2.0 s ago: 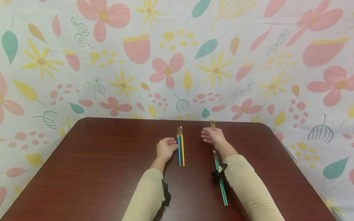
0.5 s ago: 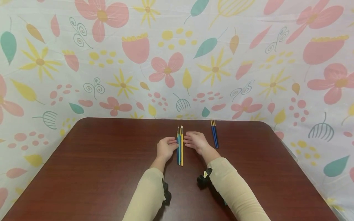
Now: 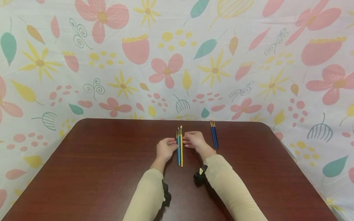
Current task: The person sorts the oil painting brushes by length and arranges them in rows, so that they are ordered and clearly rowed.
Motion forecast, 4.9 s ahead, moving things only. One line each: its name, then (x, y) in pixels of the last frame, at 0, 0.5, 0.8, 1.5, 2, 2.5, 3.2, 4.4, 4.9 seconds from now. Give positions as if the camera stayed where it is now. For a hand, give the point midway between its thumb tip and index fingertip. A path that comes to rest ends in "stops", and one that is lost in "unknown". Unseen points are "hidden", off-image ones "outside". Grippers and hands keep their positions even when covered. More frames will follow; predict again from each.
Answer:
long yellow paintbrush: (182, 147) (182, 147) (182, 146) (183, 146) (186, 146) (189, 147) (194, 148) (207, 152) (215, 154)
right hand: (190, 134) (187, 135) (187, 135) (187, 134) (190, 133) (192, 133) (199, 133) (211, 135) (218, 135)

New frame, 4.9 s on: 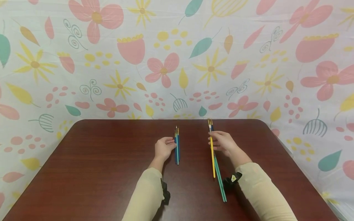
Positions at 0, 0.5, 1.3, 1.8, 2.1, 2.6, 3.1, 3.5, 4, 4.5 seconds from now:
long yellow paintbrush: (212, 152) (219, 156) (223, 163) (223, 167) (224, 170) (224, 172) (223, 173) stops
right hand: (215, 133) (222, 137) (225, 143) (225, 147) (225, 149) (224, 152) (224, 153) (223, 154) (224, 154) (225, 151)

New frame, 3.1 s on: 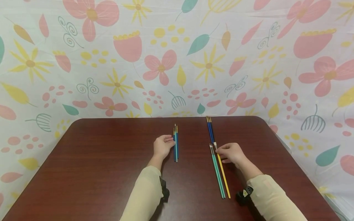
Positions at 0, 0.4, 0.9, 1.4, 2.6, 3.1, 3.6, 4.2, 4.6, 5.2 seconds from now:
right hand: (222, 151) (222, 151) (223, 151) (224, 148) (212, 138) (203, 135) (194, 133) (187, 130) (186, 130) (183, 131)

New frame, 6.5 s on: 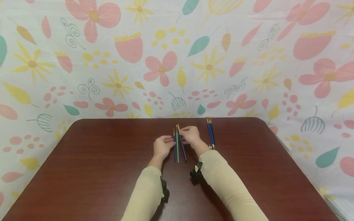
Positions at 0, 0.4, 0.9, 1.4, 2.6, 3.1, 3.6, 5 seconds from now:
short blue paintbrush: (182, 143) (187, 142) (196, 141) (210, 140) (217, 131) (215, 130) (213, 131) (212, 131)
right hand: (185, 131) (190, 131) (199, 129) (214, 127) (223, 121) (220, 121) (220, 121) (219, 124)

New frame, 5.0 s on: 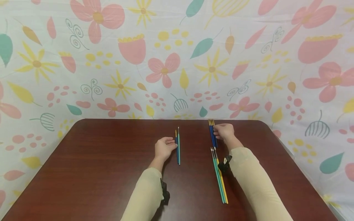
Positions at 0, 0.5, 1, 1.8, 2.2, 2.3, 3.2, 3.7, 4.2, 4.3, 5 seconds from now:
long teal paintbrush: (179, 146) (179, 146) (179, 146) (179, 146) (178, 146) (178, 146) (184, 144) (190, 146) (200, 148) (201, 148) (217, 155)
right hand: (221, 126) (209, 129) (196, 133) (188, 135) (185, 136) (184, 136) (189, 133) (195, 133) (203, 133) (205, 133) (221, 138)

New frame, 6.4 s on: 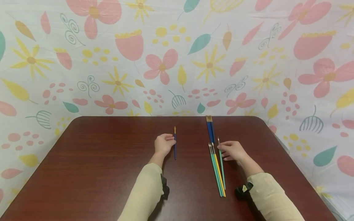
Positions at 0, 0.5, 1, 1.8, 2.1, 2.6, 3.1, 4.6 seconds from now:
short blue paintbrush: (175, 143) (175, 143) (175, 143) (176, 143) (175, 142) (175, 140) (178, 137) (204, 128)
left hand: (180, 138) (180, 138) (180, 138) (181, 137) (180, 137) (180, 135) (184, 132) (209, 123)
right hand: (224, 146) (223, 150) (223, 152) stops

